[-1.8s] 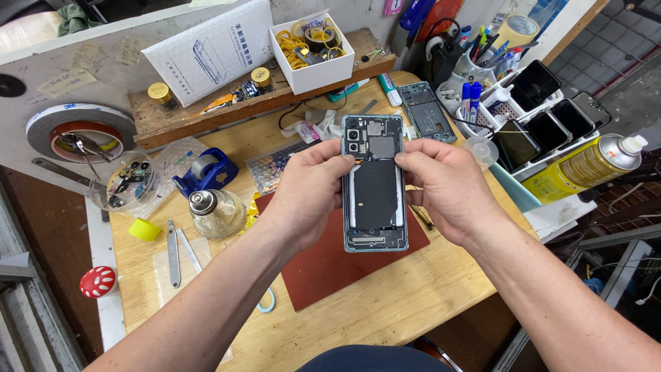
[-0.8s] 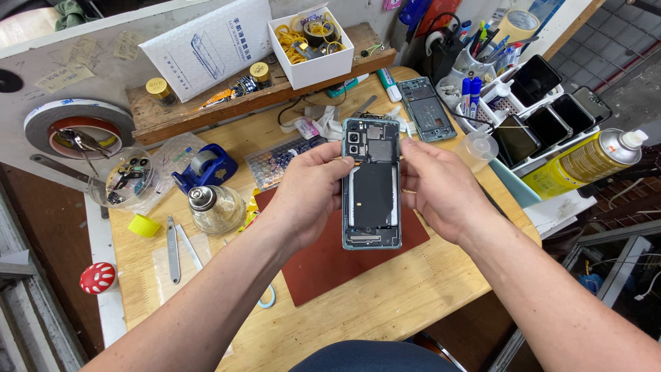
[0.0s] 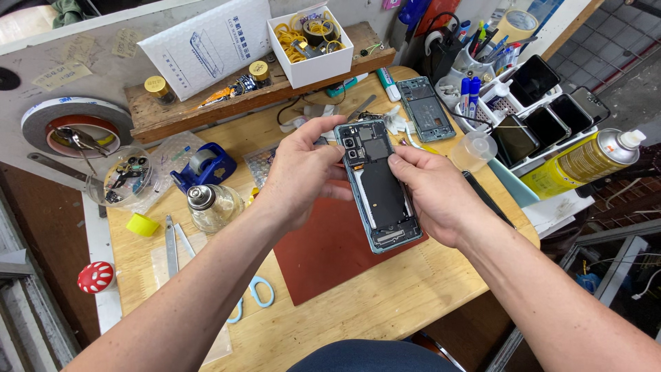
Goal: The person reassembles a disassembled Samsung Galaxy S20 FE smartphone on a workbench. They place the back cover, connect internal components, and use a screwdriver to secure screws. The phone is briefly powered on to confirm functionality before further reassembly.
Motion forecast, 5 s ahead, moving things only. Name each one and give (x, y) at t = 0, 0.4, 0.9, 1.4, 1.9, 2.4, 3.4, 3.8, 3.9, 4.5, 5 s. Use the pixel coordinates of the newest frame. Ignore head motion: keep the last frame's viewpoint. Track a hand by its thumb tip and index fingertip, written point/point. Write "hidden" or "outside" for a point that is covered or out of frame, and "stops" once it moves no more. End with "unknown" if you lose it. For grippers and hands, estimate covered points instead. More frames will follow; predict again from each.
opened smartphone with exposed internals: (378, 186) (376, 185) (375, 194) (376, 195) (376, 195) (377, 195) (374, 194) (376, 195) (378, 194) (371, 203) (353, 204)
left hand: (341, 148)/(346, 120) (339, 143)/(344, 119) (329, 133)/(347, 128) (334, 139)/(346, 132) (330, 132)/(342, 132) (332, 144)/(344, 131) (326, 128)/(341, 130) (331, 136)/(344, 132) (334, 139)/(344, 130) (319, 170)/(320, 150) (345, 203)/(345, 199)
right hand: (392, 156)/(372, 155) (390, 154)/(371, 155) (385, 165)/(368, 169) (386, 167)/(369, 169) (384, 164)/(368, 167) (387, 164)/(372, 167) (385, 164)/(367, 166) (385, 167)/(369, 168) (386, 165)/(369, 165) (387, 185)/(374, 184) (376, 198)/(365, 198)

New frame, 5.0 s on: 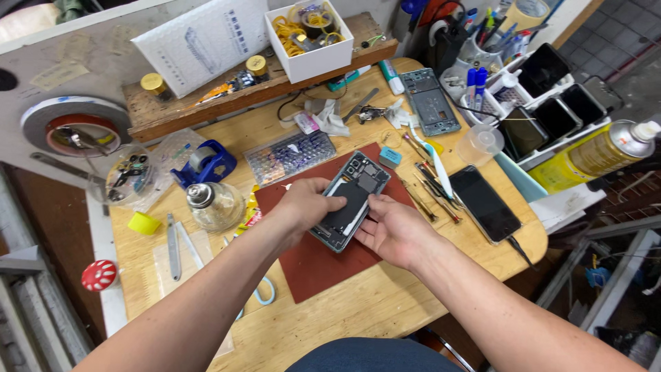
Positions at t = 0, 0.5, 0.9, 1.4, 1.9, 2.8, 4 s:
blue electric screwdriver-like tool: (413, 6) (413, 6) outside (516, 18) (456, 217) (439, 259) (436, 253)
left hand: (342, 201)/(342, 196) (341, 209)/(341, 198) (346, 204)/(331, 200) (353, 196)/(343, 190) (358, 193)/(351, 179) (352, 175)/(361, 167) (352, 174)/(361, 164)
right hand: (373, 195)/(362, 195) (428, 113)/(427, 101) outside (523, 26)/(511, 33) (442, 181)/(415, 201) (387, 217)/(386, 194) (387, 221)/(384, 192)

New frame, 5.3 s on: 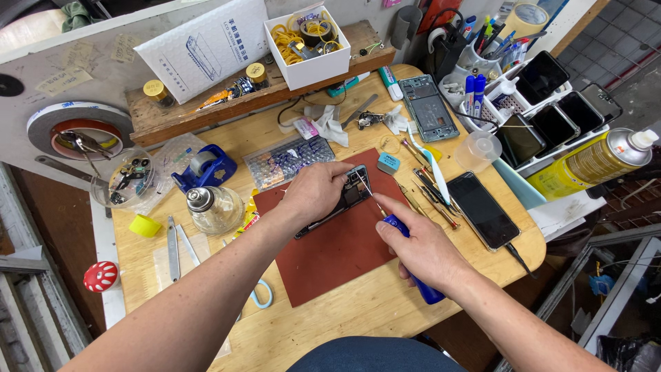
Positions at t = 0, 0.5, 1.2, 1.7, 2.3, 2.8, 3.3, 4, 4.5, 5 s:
opened smartphone with exposed internals: (333, 205) (334, 204) (333, 204) (344, 233) (328, 241) (328, 241) (328, 241) (335, 237) stops
blue electric screwdriver-like tool: (411, 257) (411, 259) (423, 250) (432, 246) (436, 248) (440, 251) (441, 233) (413, 256) (411, 256) (417, 256)
left hand: (343, 177)/(354, 167) (344, 176)/(354, 167) (344, 176)/(348, 172) (340, 196)/(340, 195) (311, 215)/(319, 215) (291, 221)/(293, 227) (262, 215)/(261, 215) (344, 247)/(321, 207) (364, 242)/(334, 207) (363, 241)/(335, 211)
right hand: (374, 226)/(374, 196) (373, 228)/(373, 198) (391, 212)/(386, 184) (398, 210)/(387, 190) (379, 252)/(354, 216) (393, 261)/(361, 220) (393, 203)/(396, 187) (374, 228)/(373, 209) (376, 229)/(374, 209) (380, 232)/(377, 209)

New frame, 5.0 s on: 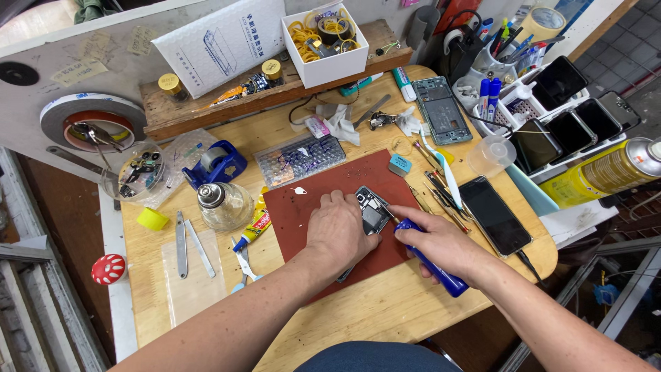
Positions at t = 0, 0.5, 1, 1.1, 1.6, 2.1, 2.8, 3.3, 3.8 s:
blue electric screwdriver-like tool: (430, 257) (437, 264) (437, 262) (443, 266) (438, 258) (439, 257) (430, 252) (441, 260) (440, 261)
right hand: (394, 233)/(390, 210) (401, 240)/(397, 216) (402, 237)/(396, 215) (405, 239)/(401, 216) (403, 226)/(399, 212) (401, 224)/(399, 211) (393, 223)/(390, 207) (403, 235)/(400, 214) (402, 236)/(402, 213)

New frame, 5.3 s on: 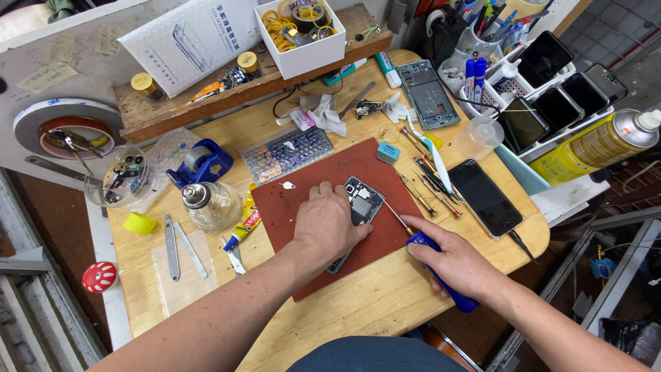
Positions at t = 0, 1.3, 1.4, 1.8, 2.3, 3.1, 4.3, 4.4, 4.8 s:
blue electric screwdriver-like tool: (440, 271) (430, 248) (430, 248) (423, 240) (425, 242) (431, 256) (446, 264) (453, 268) (440, 252)
left hand: (368, 231)/(338, 201) (368, 232)/(337, 202) (367, 232)/(337, 202) (367, 232)/(337, 203) (368, 233)/(338, 202) (368, 233)/(338, 201) (368, 232)/(338, 202) (369, 232)/(336, 201) (359, 210)/(324, 173)
right hand: (406, 247)/(401, 219) (391, 227)/(387, 205) (391, 225)/(389, 203) (384, 217)/(381, 197) (383, 219)/(381, 198) (391, 229)/(393, 209) (407, 238)/(408, 217) (409, 240)/(408, 215) (402, 224)/(392, 198)

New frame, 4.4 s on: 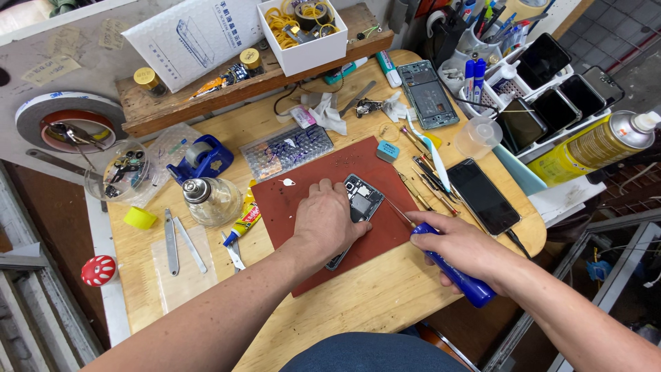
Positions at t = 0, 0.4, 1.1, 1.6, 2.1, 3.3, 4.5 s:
opened smartphone with exposed internals: (342, 221) (337, 223) (337, 223) (337, 223) (337, 223) (337, 198) (339, 197)
blue electric screwdriver-like tool: (451, 265) (439, 248) (428, 245) (450, 237) (435, 255) (446, 252) (383, 255)
left hand: (368, 229)/(335, 199) (359, 208)/(323, 170) (280, 218)/(277, 224) (250, 217)/(257, 217) (280, 219)/(281, 217) (325, 229)/(307, 219) (295, 198)/(305, 198)
right hand: (408, 237)/(407, 212) (402, 221)/(391, 196) (379, 235)/(348, 215) (414, 204)/(408, 191) (399, 225)/(401, 205) (421, 218)/(416, 199) (344, 243)/(341, 208)

